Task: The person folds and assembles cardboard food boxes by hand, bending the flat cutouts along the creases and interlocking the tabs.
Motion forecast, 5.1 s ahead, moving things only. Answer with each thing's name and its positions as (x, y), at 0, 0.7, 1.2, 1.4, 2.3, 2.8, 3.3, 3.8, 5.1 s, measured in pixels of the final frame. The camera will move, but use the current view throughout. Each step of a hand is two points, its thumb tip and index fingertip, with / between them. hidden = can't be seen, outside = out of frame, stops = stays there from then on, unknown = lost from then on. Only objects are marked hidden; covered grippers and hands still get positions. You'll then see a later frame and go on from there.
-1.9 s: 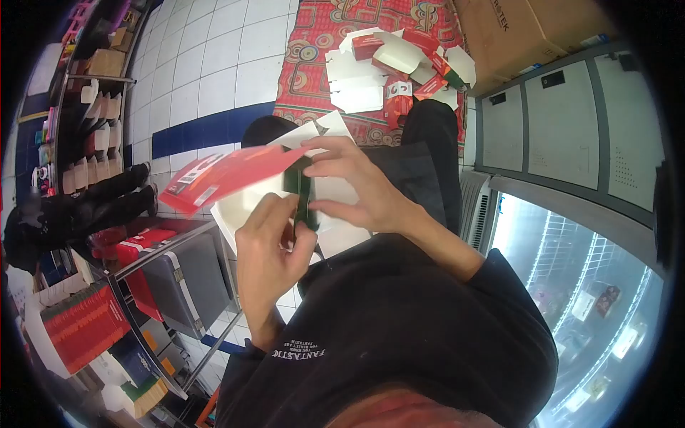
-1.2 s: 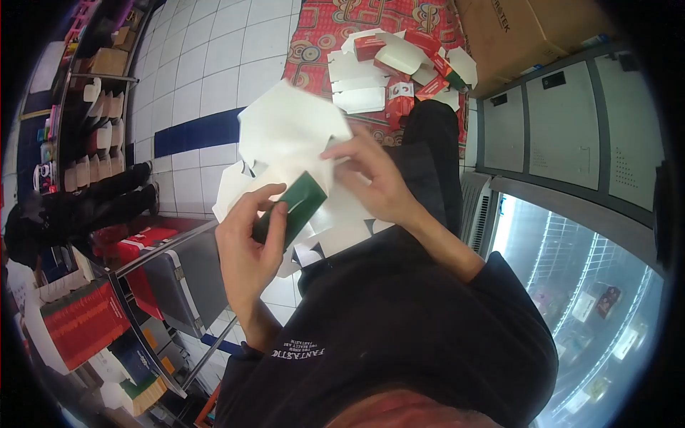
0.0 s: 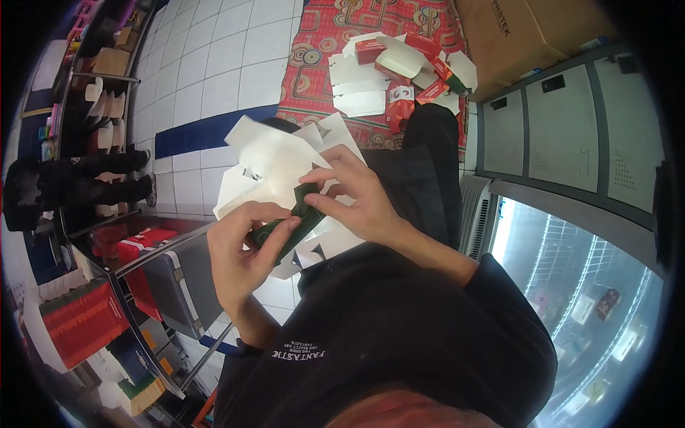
red and green cardboard food box: (280, 187) (281, 183) (471, 41) (456, 60) stops
red and green cardboard food box: (330, 235) (330, 235) (330, 235) (330, 235) (293, 193) (278, 195) (282, 175) (243, 197) (241, 194)
left hand: (289, 221)/(285, 212) (275, 204)/(240, 183) (358, 246)/(348, 218) (355, 246)/(347, 221) (303, 205)/(305, 204) (309, 217)/(321, 200) (321, 223)/(320, 213) (324, 218)/(313, 221) (328, 202)/(311, 178)
right hand: (311, 202)/(301, 181) (316, 222)/(312, 175) (461, 75)/(486, 72) (412, 102)/(422, 87) (364, 198)/(359, 191) (337, 215)/(337, 206) (326, 219)/(321, 178) (322, 204)/(320, 181) (324, 207)/(325, 171)

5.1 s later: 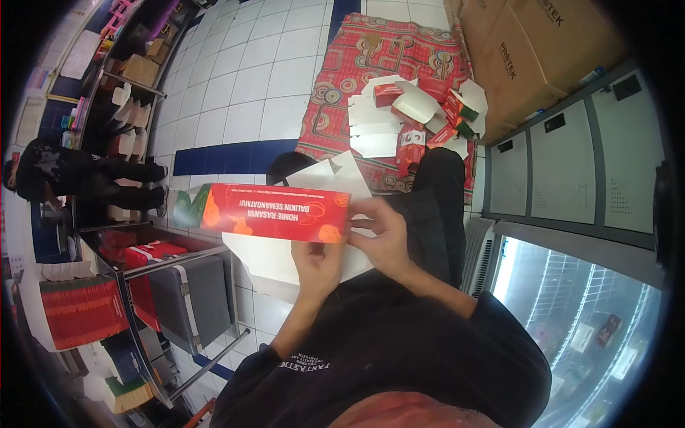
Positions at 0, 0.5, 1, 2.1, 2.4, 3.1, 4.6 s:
red and green cardboard food box: (270, 214) (253, 205) (277, 226) (280, 259) (277, 258) (265, 232) (318, 206)
left hand: (343, 231)/(330, 208) (328, 224)/(324, 205) (319, 226)/(267, 195) (316, 226)/(290, 203) (296, 215)/(270, 191) (325, 232)/(315, 208) (304, 221)/(304, 196)
right hand: (339, 235)/(343, 203) (344, 260)/(337, 192) (345, 237)/(328, 205) (343, 224)/(335, 196) (351, 225)/(334, 211) (346, 235)/(338, 208) (344, 221)/(343, 198)

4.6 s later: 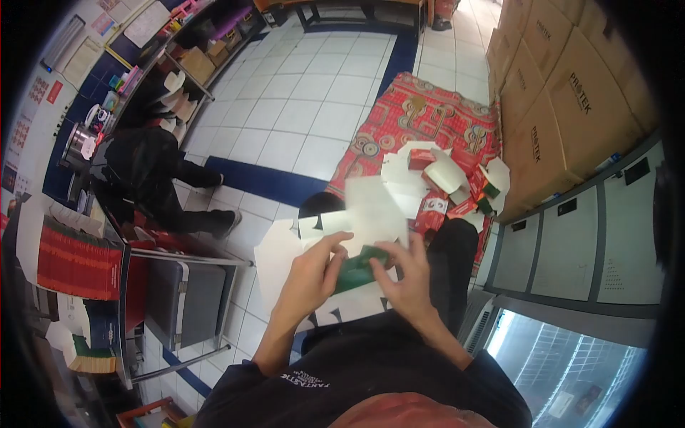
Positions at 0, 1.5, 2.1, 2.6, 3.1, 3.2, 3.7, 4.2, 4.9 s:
red and green cardboard food box: (362, 244) (372, 229) (486, 165) (483, 185) stops
red and green cardboard food box: (300, 257) (300, 257) (300, 257) (300, 257) (354, 252) (356, 252) (356, 245) (349, 245) (314, 275)
left hand: (340, 255)/(347, 233) (345, 271)/(328, 217) (376, 326)/(376, 296) (361, 314)/(368, 290) (360, 294)/(359, 288) (355, 278)/(353, 278) (356, 273)/(361, 268) (351, 278)/(358, 272) (351, 288)/(345, 271)
right hand: (374, 263)/(379, 243) (406, 262)/(412, 220) (481, 196)/(502, 197) (439, 227)/(440, 219) (393, 277)/(393, 262) (391, 286)/(390, 266) (385, 277)/(384, 272) (373, 279)/(377, 272) (369, 262)/(372, 250)

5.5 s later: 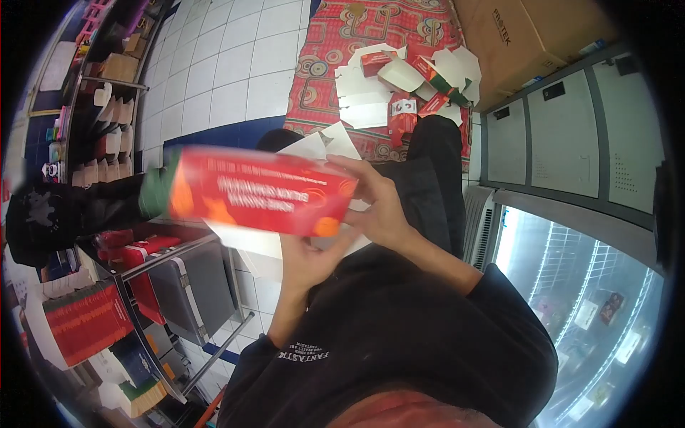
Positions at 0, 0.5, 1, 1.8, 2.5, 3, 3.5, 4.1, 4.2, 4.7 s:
red and green cardboard food box: (257, 195) (266, 185) (254, 228) (250, 233) (307, 158) (295, 161) (290, 167) (269, 187) (270, 186) (249, 204)
left hand: (343, 226)/(309, 192) (321, 216)/(321, 192) (303, 203)/(281, 182) (318, 206)/(310, 190) (317, 208)/(322, 191) (300, 198)/(305, 186) (304, 194)/(304, 183) (311, 193)/(307, 189) (309, 195)/(306, 189) (305, 202)/(301, 192)
right hand: (326, 210)/(327, 160) (336, 210)/(336, 145) (332, 186)/(328, 168) (335, 206)/(325, 182) (361, 164)/(351, 147) (363, 159)/(355, 147) (355, 170)/(344, 157) (338, 184)/(329, 167) (337, 187)/(327, 165) (335, 196)/(323, 173)

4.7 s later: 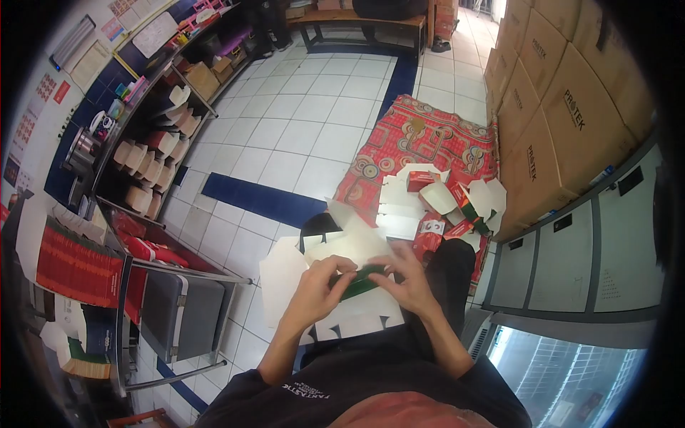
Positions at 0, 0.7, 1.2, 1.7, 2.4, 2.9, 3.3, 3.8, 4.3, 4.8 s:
red and green cardboard food box: (351, 255) (475, 178) (433, 164) stops
red and green cardboard food box: (294, 278) (294, 278) (334, 276) (356, 271) (362, 268) (379, 255) (333, 282) (317, 253) (329, 258) (333, 264)
left hand: (351, 276)/(351, 268) (364, 339)/(364, 316) (360, 309)/(362, 302) (353, 290)/(360, 286) (353, 289)/(361, 283) (364, 297)/(365, 285) (357, 303)/(354, 289) (350, 276)/(347, 266) (356, 295)/(314, 253) (349, 289)/(323, 249)
right hand: (372, 280)/(370, 259) (459, 219)/(486, 201) (390, 289)/(392, 273) (398, 290)/(395, 282) (381, 290)/(385, 284) (374, 290)/(399, 261) (369, 276)/(374, 266) (359, 289)/(355, 274) (350, 299)/(359, 259) (362, 288)/(351, 264)

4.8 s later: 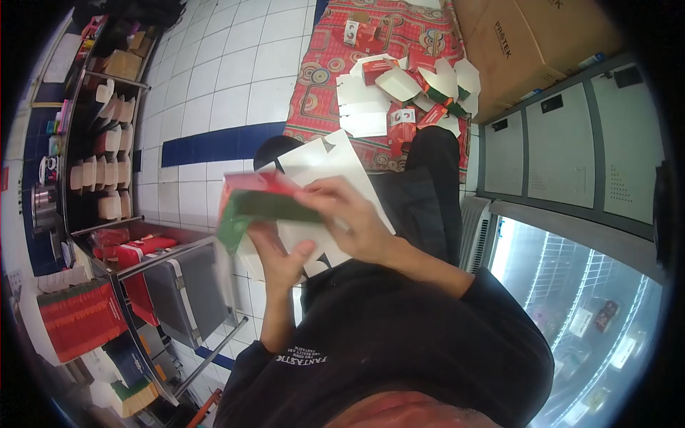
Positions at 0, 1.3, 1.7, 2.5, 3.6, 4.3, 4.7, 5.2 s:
red and green cardboard food box: (262, 214) (254, 210) (284, 168) (317, 167) (304, 182) (420, 63) (409, 71) (409, 71)
red and green cardboard food box: (321, 177) (321, 177) (321, 177) (321, 177) (321, 177) (321, 177) (321, 177) (305, 202)
left hand: (308, 225)/(259, 190) (310, 207)/(281, 182) (317, 221)/(318, 202) (306, 214)/(301, 199) (307, 216)/(305, 203) (360, 263)/(358, 232) (349, 256)/(348, 230) (332, 227)/(333, 222)
right hand: (326, 218)/(299, 196) (317, 210)/(308, 193) (336, 192)/(318, 169) (361, 168)/(357, 152) (334, 214)/(324, 191) (416, 114)/(448, 87) (365, 196)/(364, 175) (363, 218)/(357, 196)

